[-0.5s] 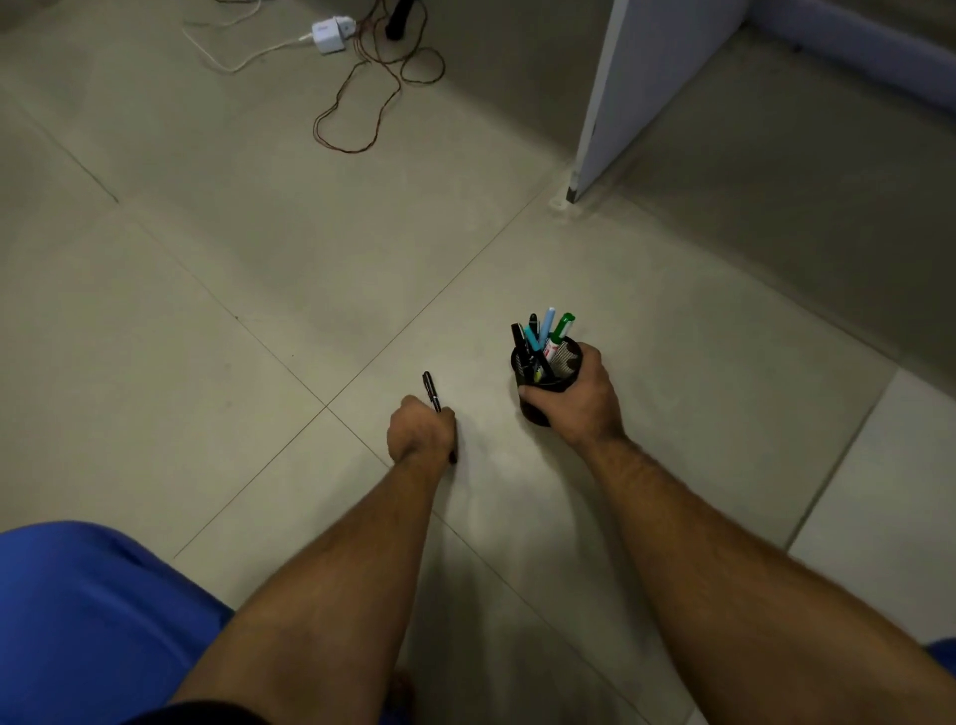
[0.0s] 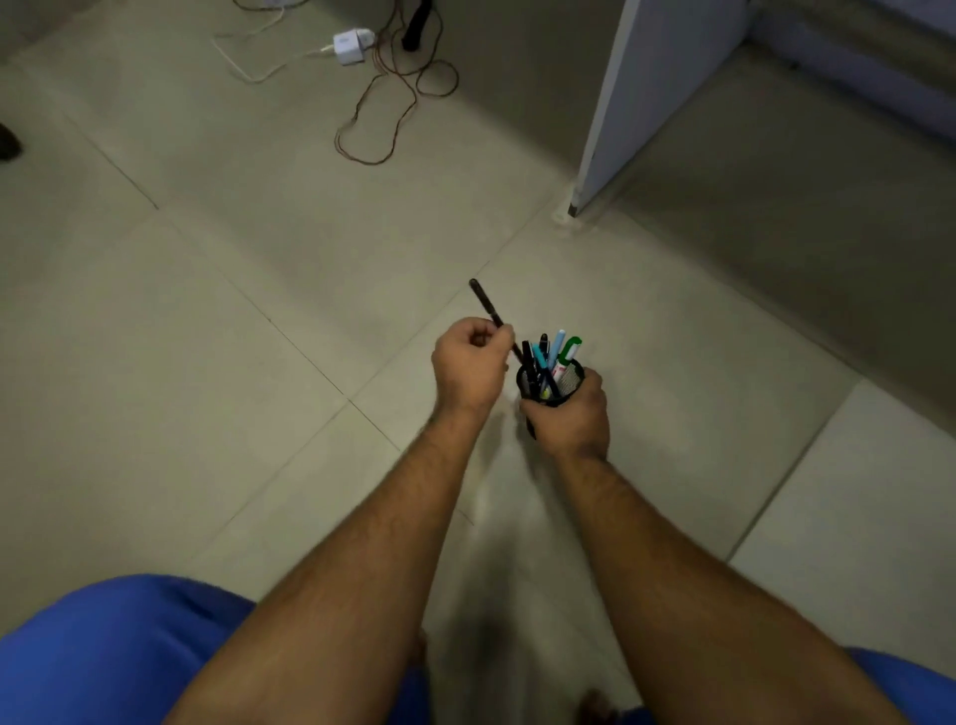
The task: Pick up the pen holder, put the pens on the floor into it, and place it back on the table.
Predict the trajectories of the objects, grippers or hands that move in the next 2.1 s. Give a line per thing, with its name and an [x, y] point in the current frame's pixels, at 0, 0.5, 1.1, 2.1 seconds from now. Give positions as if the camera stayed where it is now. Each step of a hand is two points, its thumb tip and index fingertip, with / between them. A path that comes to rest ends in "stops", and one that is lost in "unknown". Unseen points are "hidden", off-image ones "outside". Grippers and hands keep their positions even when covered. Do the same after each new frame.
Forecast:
black mesh pen holder with pens: [550, 395] [472, 308] hidden hidden
left hand: [504, 333]/[504, 340] [425, 305]/[440, 310] unknown
right hand: [517, 397]/[564, 372] [318, 412]/[538, 220] unknown

